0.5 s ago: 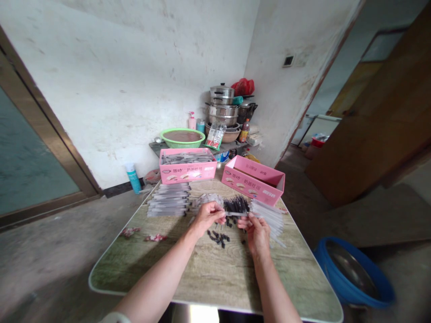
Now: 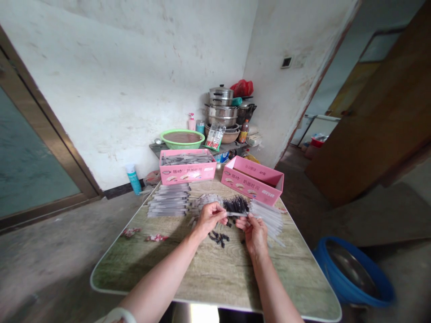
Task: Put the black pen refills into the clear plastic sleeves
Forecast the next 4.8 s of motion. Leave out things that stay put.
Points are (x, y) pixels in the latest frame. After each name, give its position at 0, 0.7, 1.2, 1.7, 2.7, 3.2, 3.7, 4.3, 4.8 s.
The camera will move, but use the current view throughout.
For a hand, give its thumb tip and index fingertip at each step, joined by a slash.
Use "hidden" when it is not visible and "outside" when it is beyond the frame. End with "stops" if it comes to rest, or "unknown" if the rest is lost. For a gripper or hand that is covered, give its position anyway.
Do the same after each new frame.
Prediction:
clear plastic pen sleeve: (238, 214) (243, 214) (238, 230) (234, 233) (240, 236) (172, 192) (164, 193) hidden hidden
left hand: (229, 213)/(224, 214) (219, 208)/(218, 208) (220, 207)/(223, 207) (220, 206)/(223, 206) (228, 211)/(232, 212) (182, 187)/(182, 184) (155, 196)/(154, 194) (189, 194)/(192, 191) (214, 212)/(218, 212)
right hand: (248, 214)/(248, 217) (251, 214)/(252, 217) (237, 218)/(233, 224) (231, 222)/(226, 230) (236, 222)/(232, 231) (245, 215)/(236, 216) (266, 214)/(262, 216) (257, 228)/(259, 231) (248, 215)/(246, 223)

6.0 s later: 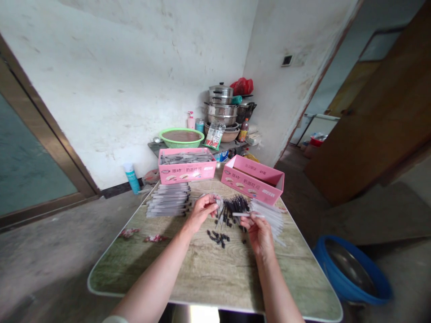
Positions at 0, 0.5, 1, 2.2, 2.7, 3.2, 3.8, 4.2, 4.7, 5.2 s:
clear plastic pen sleeve: (246, 215) (242, 216) (246, 212) (248, 214) (247, 214) (247, 214) (244, 214) (240, 213) stops
left hand: (218, 205)/(218, 200) (216, 202)/(209, 195) (218, 201)/(213, 197) (218, 217)/(223, 213) (221, 210)/(222, 210) (216, 213)/(219, 211) (222, 211)/(222, 210) (226, 212)/(223, 211) (227, 213)/(224, 212) (226, 209)/(224, 211)

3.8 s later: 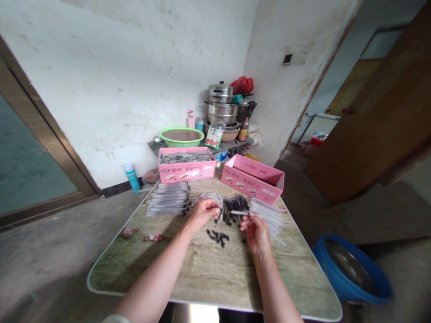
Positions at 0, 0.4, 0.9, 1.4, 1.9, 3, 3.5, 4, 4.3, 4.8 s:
left hand: (222, 210)/(221, 209) (225, 212)/(223, 210) (226, 212)/(224, 211) (225, 208)/(223, 210) (226, 211)/(222, 214) (225, 208)/(223, 216) (227, 212)/(223, 219) (231, 220)/(226, 221) (206, 199)/(208, 197) (192, 222)/(192, 214)

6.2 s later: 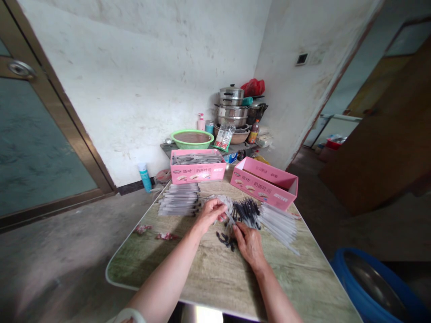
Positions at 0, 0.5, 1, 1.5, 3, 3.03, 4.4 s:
clear plastic pen sleeve: (233, 222) (231, 220) (178, 190) (181, 188) hidden hidden hidden
clear plastic pen sleeve: hidden hidden hidden hidden (261, 232) (260, 232) (253, 226)
left hand: (229, 208)/(225, 209) (233, 210)/(228, 209) (167, 188)/(165, 186) (172, 188)/(168, 183) (232, 218)/(237, 215) (233, 219)/(238, 215) (219, 214)/(224, 214)
right hand: (236, 227)/(232, 230) (235, 225)/(238, 239) (239, 224)/(234, 224) (253, 220)/(247, 224) (266, 217)/(265, 225) (265, 217)/(264, 225) (259, 218)/(259, 222)

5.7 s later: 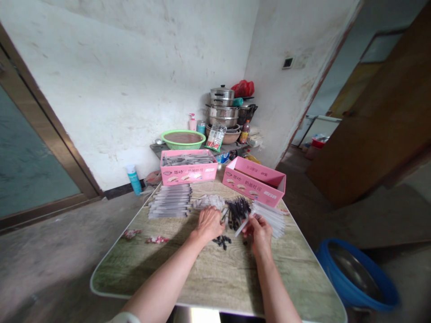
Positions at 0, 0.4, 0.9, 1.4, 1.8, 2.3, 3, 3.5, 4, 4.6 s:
clear plastic pen sleeve: (244, 223) (244, 224) (245, 223) (259, 217) (260, 217) (245, 217) (248, 211) (247, 213) (239, 212) (235, 214)
black pen refill: hidden hidden (215, 207) (233, 213) (234, 215) (228, 217) hidden hidden hidden hidden
left hand: (223, 222)/(219, 221) (220, 221)/(218, 219) (212, 210)/(212, 211) (219, 212)/(216, 214) (220, 214)/(217, 216) (226, 215)/(223, 216) (212, 212)/(216, 211) (213, 221)/(216, 223) (217, 203)/(219, 202) (216, 206)/(215, 207)
right hand: (250, 214)/(250, 220) (250, 215)/(250, 220) (252, 214)/(252, 219) (266, 216)/(269, 219) (269, 216)/(271, 221) (254, 215)/(255, 218) (256, 217)/(257, 217) (255, 217)/(256, 217) (248, 219)/(250, 218) (244, 219)/(246, 219)

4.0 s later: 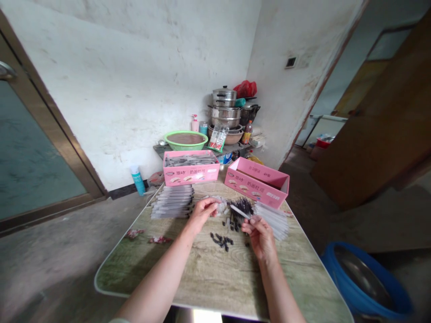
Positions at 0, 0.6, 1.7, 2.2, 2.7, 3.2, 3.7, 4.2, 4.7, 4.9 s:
right hand: (250, 220)/(252, 219) (246, 221)/(248, 220) (247, 220)/(248, 220) (246, 220)/(247, 220) (245, 220)/(247, 221) (244, 220)/(246, 220) (245, 217)/(243, 228) (247, 217)/(245, 223) (247, 218)/(246, 222) (248, 217)/(246, 219)

